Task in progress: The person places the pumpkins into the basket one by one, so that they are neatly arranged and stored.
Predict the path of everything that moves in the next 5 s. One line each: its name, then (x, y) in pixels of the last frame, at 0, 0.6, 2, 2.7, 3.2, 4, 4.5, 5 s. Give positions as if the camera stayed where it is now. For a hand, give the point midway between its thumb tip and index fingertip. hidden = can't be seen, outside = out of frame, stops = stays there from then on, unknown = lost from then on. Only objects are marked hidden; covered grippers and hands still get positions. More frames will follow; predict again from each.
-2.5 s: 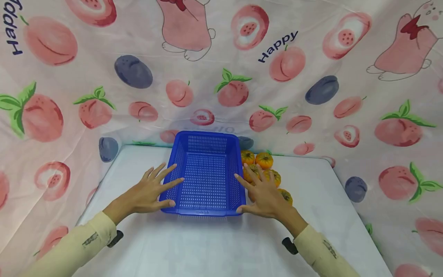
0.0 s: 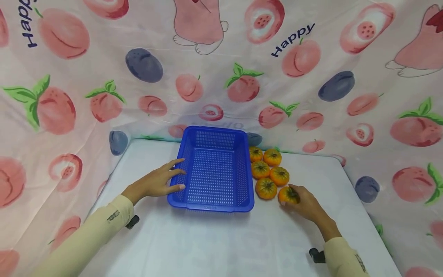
small orange pumpkin: (288, 196) (292, 190) (261, 167) (245, 159) (231, 149) (216, 148) (208, 154) (202, 154)
right hand: (286, 193) (291, 188) (260, 165) (243, 157) (229, 147) (215, 146) (209, 152) (204, 152)

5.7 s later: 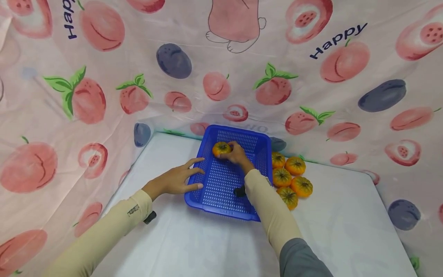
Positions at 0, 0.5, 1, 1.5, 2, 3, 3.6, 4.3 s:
right hand: (225, 149) (224, 149) (224, 148) (230, 134) (259, 138) (290, 183) (289, 191) (287, 193)

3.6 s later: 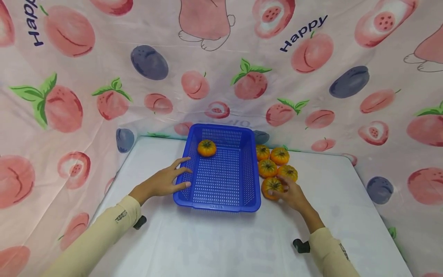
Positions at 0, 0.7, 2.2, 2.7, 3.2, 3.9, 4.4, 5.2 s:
small orange pumpkin: (273, 189) (271, 190) (272, 188) (279, 179) (276, 170) (256, 159) (242, 154) (224, 151)
right hand: (274, 182) (273, 183) (274, 185) (280, 177) (277, 168) (256, 157) (242, 151) (224, 149)

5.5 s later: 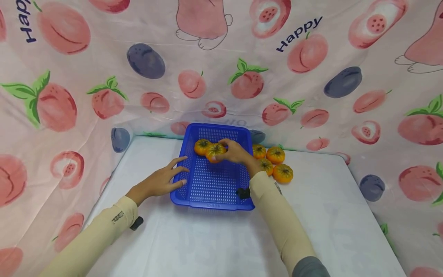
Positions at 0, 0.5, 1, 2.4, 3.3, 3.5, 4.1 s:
small orange pumpkin: (216, 153) (208, 157) (205, 163) (200, 165) stops
right hand: (217, 150) (210, 155) (206, 160) (204, 161) (253, 137) (267, 142) (280, 163)

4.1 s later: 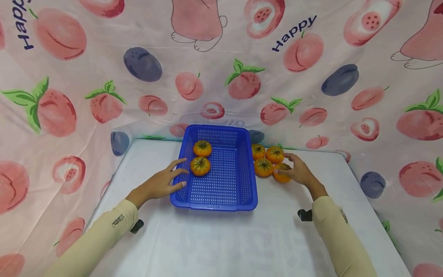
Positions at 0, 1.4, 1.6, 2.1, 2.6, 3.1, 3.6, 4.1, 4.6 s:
small orange pumpkin: (282, 173) (283, 173) (283, 173) (284, 172) (286, 170) (285, 165) (279, 159) (274, 158) (264, 156)
right hand: (279, 162) (284, 171) (284, 171) (285, 171) (286, 169) (284, 164) (279, 158) (273, 155) (264, 154)

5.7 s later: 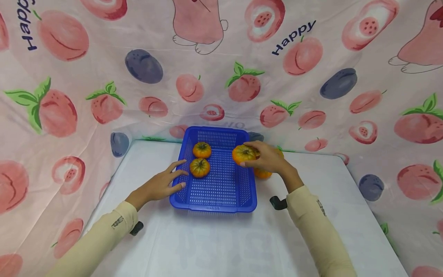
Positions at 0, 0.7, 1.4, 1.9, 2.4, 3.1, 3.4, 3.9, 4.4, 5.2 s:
small orange pumpkin: (244, 155) (231, 151) (222, 154) (219, 157) (218, 160) (216, 162) (215, 163) (214, 163) (209, 166) (199, 166)
right hand: (243, 154) (230, 149) (222, 152) (219, 155) (219, 158) (218, 160) (217, 160) (216, 161) (211, 164) (202, 164)

